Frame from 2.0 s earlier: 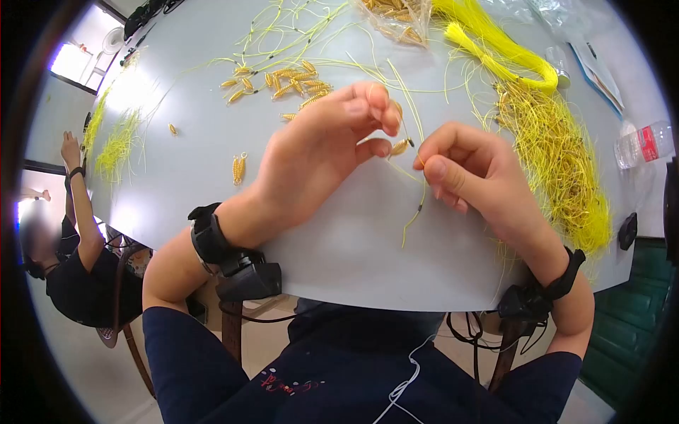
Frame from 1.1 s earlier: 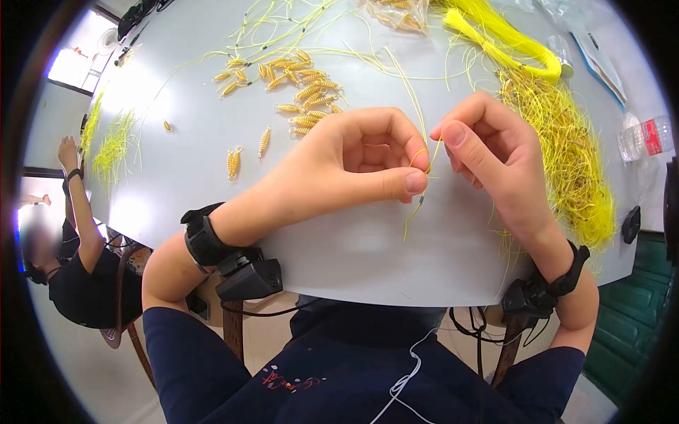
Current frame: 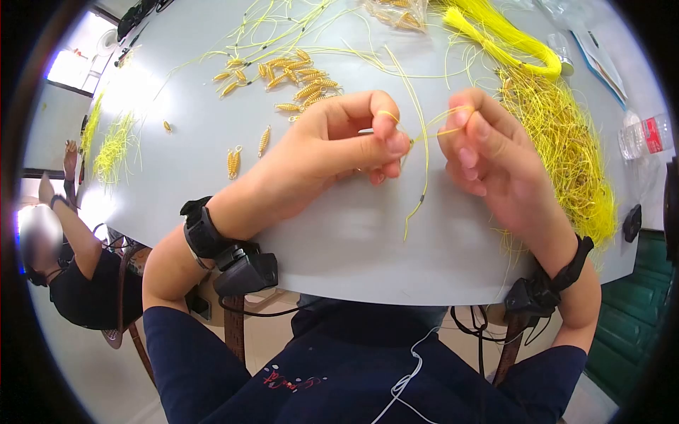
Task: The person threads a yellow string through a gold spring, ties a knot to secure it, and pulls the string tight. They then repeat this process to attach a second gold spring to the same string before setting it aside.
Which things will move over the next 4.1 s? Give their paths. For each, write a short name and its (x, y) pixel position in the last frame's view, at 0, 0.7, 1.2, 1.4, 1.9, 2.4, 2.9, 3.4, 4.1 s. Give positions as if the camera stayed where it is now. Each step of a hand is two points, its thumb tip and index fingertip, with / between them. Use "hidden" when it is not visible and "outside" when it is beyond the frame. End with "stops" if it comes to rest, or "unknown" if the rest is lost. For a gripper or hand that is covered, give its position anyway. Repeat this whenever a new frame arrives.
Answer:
yellow string with dark bead: (422, 129) (434, 130) (435, 139) (430, 137) (382, 222) (415, 218) (418, 170) (417, 166) (463, 123)
left hand: (408, 142)/(370, 140) (391, 116)/(406, 104) (416, 189)/(426, 163) (418, 180)/(411, 179) (401, 222)/(395, 229) (400, 220)/(398, 234) (406, 184)/(361, 178) (401, 163)/(382, 150) (409, 137)/(408, 189)
right hand: (478, 116)/(454, 120) (534, 107)/(527, 154) (529, 79)/(515, 103) (520, 77)/(500, 93) (421, 214)/(429, 199) (428, 210)/(428, 199) (521, 179)/(480, 250) (433, 164)/(448, 197) (463, 144)/(426, 173)

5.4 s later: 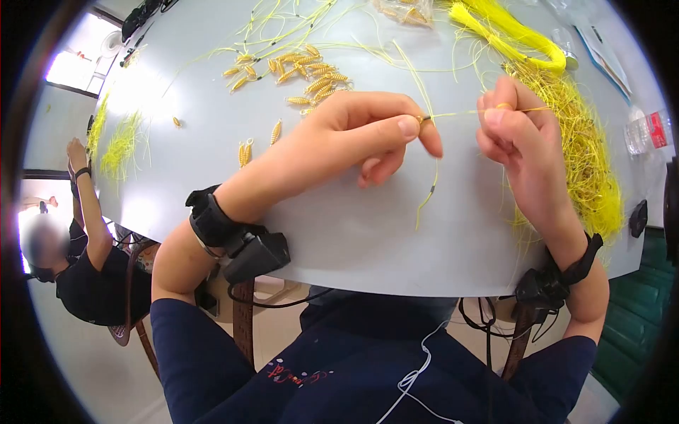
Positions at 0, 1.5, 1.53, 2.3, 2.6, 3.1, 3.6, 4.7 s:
gold spring: (420, 121) (437, 171) (437, 173) (372, 57) (416, 116) (414, 117) (416, 119) (425, 131)
yellow string with dark bead: (456, 113) (473, 110) (473, 110) (368, 56) (415, 110) (414, 112) (416, 114) (425, 126)
yellow string with dark bead: (432, 114) (432, 114) (432, 114) (436, 129) (452, 77) (446, 96) (447, 94) (441, 103)
left hand: (421, 122)/(404, 163) (427, 184)/(431, 152) (427, 187)/(432, 153) (366, 65)/(369, 76) (412, 118)/(397, 120) (405, 128)/(392, 122) (407, 127)/(395, 127) (420, 137)/(402, 132)
right hand: (486, 119)/(510, 136) (448, 143)/(451, 142) (447, 144)/(449, 143) (452, 186)/(453, 182) (467, 118)/(471, 117) (460, 122)/(464, 124) (459, 127)/(461, 132) (456, 137)/(450, 142)

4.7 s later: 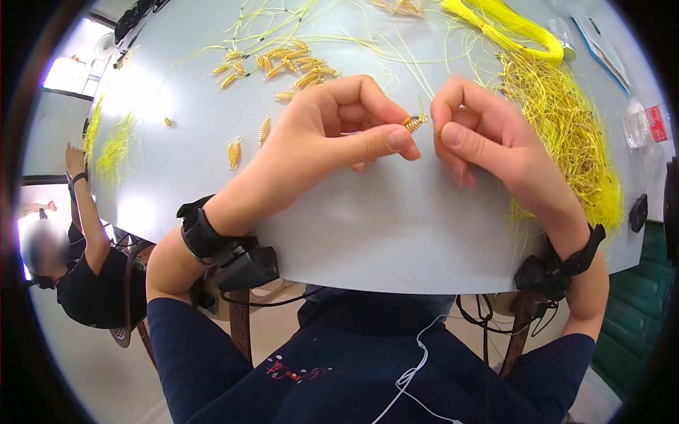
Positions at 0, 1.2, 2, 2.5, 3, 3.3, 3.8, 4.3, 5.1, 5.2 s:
gold spring: (413, 124) (419, 159) (424, 161) (428, 162) (428, 169) (428, 155) (420, 144) (400, 121) (427, 173) (424, 174)
yellow string with dark bead: (428, 93) (406, 133) (409, 135) (415, 136) (418, 96) (411, 102) (441, 122) (422, 121) (450, 142) (449, 143)
left hand: (407, 130)/(388, 125) (408, 148)/(399, 117) (411, 160)/(401, 142) (415, 153)/(404, 143) (385, 89)/(405, 49) (383, 111)/(402, 83) (412, 143)/(398, 144) (395, 135)/(393, 75) (426, 191)/(428, 158) (429, 195)/(426, 162)
right hand: (445, 129)/(440, 134) (433, 145)/(435, 145) unknown

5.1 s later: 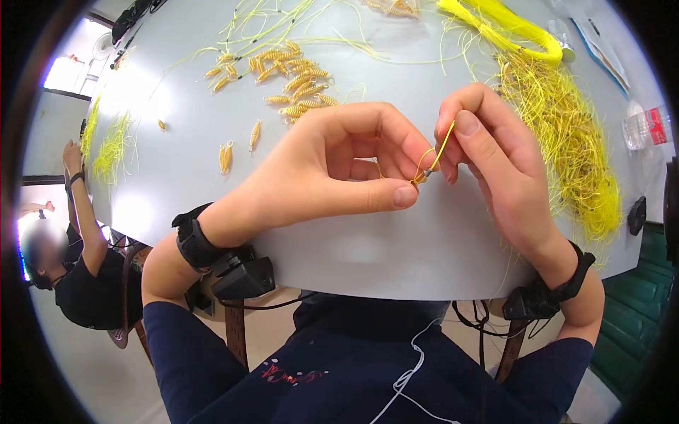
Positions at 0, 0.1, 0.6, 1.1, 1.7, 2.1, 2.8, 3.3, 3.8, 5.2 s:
gold spring: (418, 179) (415, 180) hidden hidden hidden (357, 177) (360, 183) hidden hidden (379, 223)
yellow string with dark bead: (442, 146) (442, 147) (424, 195) (391, 193) (421, 163) (451, 150) (438, 107) (426, 137) (437, 128) (347, 176)
left hand: (417, 198)/(419, 163) (420, 202)/(417, 167) (406, 191)/(392, 180) (393, 177)/(383, 174) (413, 180)/(398, 163) (405, 138)/(370, 127) (404, 165)/(397, 148) (414, 191)/(408, 174) (419, 191)/(411, 170) (416, 204)/(407, 183)
right hand: (464, 118)/(444, 128) (460, 116)/(442, 129) (467, 113)/(438, 114) (420, 181)/(418, 160) (434, 174)/(429, 174) (536, 163)/(524, 165) (552, 88)/(558, 94) (514, 98)/(494, 108) (533, 79)/(511, 81) (418, 192)/(408, 184)

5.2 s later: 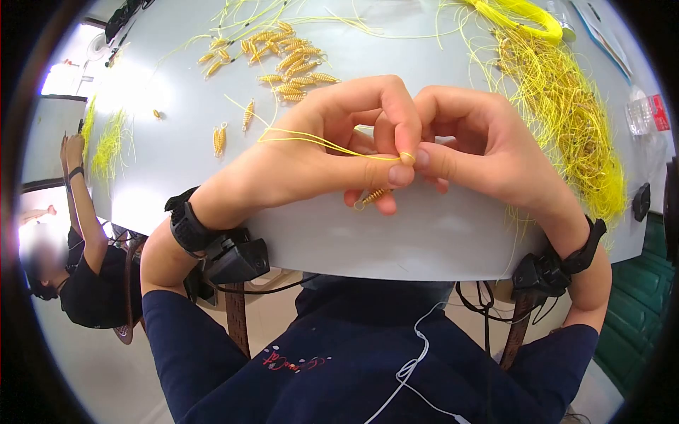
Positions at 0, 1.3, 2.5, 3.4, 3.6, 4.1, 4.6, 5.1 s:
gold spring: (375, 196) (372, 190) (372, 177) hidden hidden hidden (324, 125) (332, 102)
yellow string with dark bead: (339, 147) (339, 138) (342, 141) (454, 95) (448, 84) (412, 108) (411, 140) (420, 88)
left hand: (413, 175)/(403, 152) (409, 170)/(401, 153) (408, 158)/(392, 138) (408, 165)/(386, 140) (407, 155)/(390, 123) (367, 140)/(411, 151) (389, 147)/(372, 150) (388, 96)/(359, 116)
right hand: (415, 162)/(405, 156) (414, 169)/(409, 140) (422, 131)/(416, 130) (533, 37)/(517, 36) (545, 34)/(520, 21) (470, 58)/(455, 68) (429, 152)/(458, 158) (461, 97)/(502, 109)

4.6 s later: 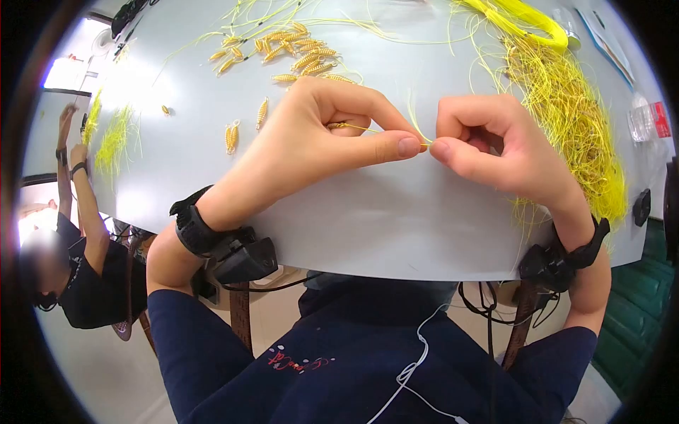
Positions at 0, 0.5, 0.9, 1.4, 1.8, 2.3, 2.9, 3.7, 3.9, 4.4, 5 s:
gold spring: (338, 125) (349, 102) (404, 102) (410, 119) (416, 128) (416, 128) (418, 134) (427, 121) (433, 120) (426, 116) (475, 108)
yellow string with dark bead: (424, 142) (435, 92) (455, 74) (446, 104) (449, 105) (428, 58) (431, 54) (424, 87) (419, 100) (471, 112) (435, 98)
left hand: (403, 148)/(385, 151) (404, 99)/(375, 118) (415, 113)/(421, 87) (415, 135)/(403, 112) (421, 148)/(416, 124) (418, 144)/(415, 128) (421, 151)/(418, 112) (416, 130)/(361, 101) (424, 136)/(361, 97) (417, 125)/(369, 81) (388, 119)/(380, 112)
right hand: (442, 155)/(468, 161) (473, 103)/(511, 114) (486, 49)/(486, 64) (441, 119)/(443, 110) (438, 129)/(436, 120) (445, 124)/(437, 115) (443, 134)/(447, 122) (444, 122)/(450, 123) (451, 126)/(439, 111) (451, 125)/(428, 92) (487, 90)/(445, 89)

